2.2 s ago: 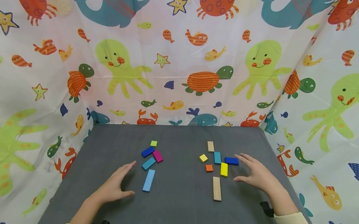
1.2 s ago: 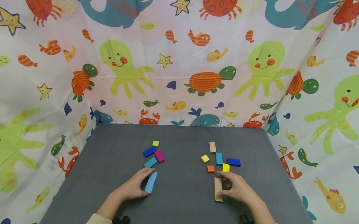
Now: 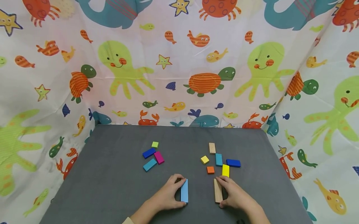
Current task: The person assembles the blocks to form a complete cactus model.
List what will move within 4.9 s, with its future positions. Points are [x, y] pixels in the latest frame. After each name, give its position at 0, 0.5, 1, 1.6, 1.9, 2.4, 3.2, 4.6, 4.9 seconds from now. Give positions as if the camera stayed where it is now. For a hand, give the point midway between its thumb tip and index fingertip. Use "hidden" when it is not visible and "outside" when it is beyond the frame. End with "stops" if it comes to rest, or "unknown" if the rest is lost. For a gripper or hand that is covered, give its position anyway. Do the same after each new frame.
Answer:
long light blue block: [185, 191] [192, 194] stops
long natural wood block: [218, 190] [218, 190] [211, 183] [198, 172] [193, 170] stops
left hand: [189, 189] [196, 193] [194, 192] [193, 193] [193, 193] [193, 193] [193, 192] [196, 184] [195, 184]
right hand: [218, 190] [218, 190] [211, 182] [198, 171] [193, 169] [192, 171] [191, 169] [205, 159] [204, 157]

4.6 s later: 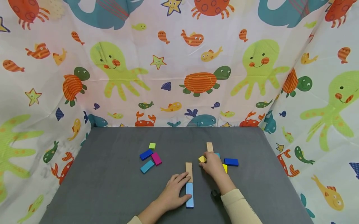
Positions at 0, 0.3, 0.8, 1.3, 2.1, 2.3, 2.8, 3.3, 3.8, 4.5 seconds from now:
small yellow cube: [202, 159] [200, 158] [194, 155] [189, 157] stops
teal rectangular block: [218, 156] [218, 156] [218, 156] [218, 156] [218, 156] [218, 156] [218, 156] [219, 158] [217, 156] [210, 159]
yellow rectangular block: [225, 169] [225, 169] [225, 169] [225, 169] [225, 169] [225, 169] [230, 170] hidden hidden [237, 170]
right hand: [203, 159] [202, 157] [195, 155] [190, 156] [193, 158] [195, 162] [209, 165] [222, 162] [218, 157] [210, 158]

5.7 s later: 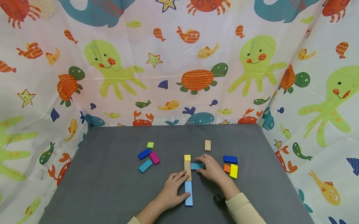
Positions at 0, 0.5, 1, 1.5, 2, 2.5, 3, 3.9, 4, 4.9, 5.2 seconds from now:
short natural wood block: [208, 145] [208, 145] [207, 146] [203, 148] [201, 155] stops
right hand: [197, 163] [206, 148] [208, 144] [205, 148] [202, 154] [202, 155] [202, 155] [228, 155] [227, 156] [226, 147] [227, 152]

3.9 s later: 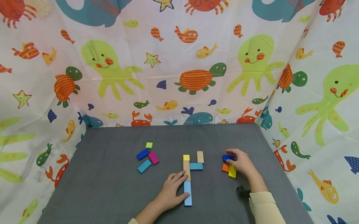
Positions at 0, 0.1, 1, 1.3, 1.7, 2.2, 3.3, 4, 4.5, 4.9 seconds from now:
dark blue rectangular block: [229, 158] [229, 158] [225, 154] [226, 154] [225, 152] [212, 144] [199, 146] stops
left hand: [191, 183] [191, 183] [191, 183] [191, 183] [191, 183] [191, 183] [191, 183] [191, 183] [191, 181] [174, 169]
right hand: [226, 155] [226, 156] [225, 147] [226, 152] [222, 150] [211, 142] [199, 144] [200, 140] [200, 152] [200, 153]

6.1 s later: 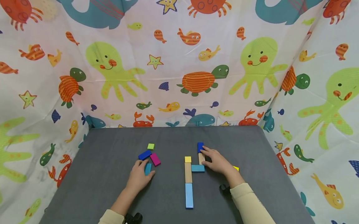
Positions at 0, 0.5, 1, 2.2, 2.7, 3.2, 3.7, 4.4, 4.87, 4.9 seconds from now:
teal rectangular block: [148, 169] [147, 169] [157, 163] [188, 149] stops
left hand: [153, 165] [150, 169] [160, 162] [190, 148] [190, 150] [191, 150] [192, 166] stops

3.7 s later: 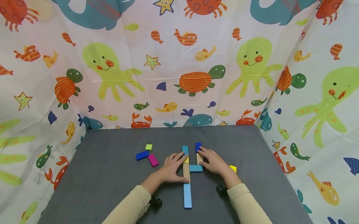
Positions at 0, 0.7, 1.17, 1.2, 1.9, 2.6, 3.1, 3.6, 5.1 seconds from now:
yellow rectangular block: [233, 169] [233, 169] [233, 169] [233, 169] [231, 171] [228, 158] [217, 148] [203, 139] [185, 141]

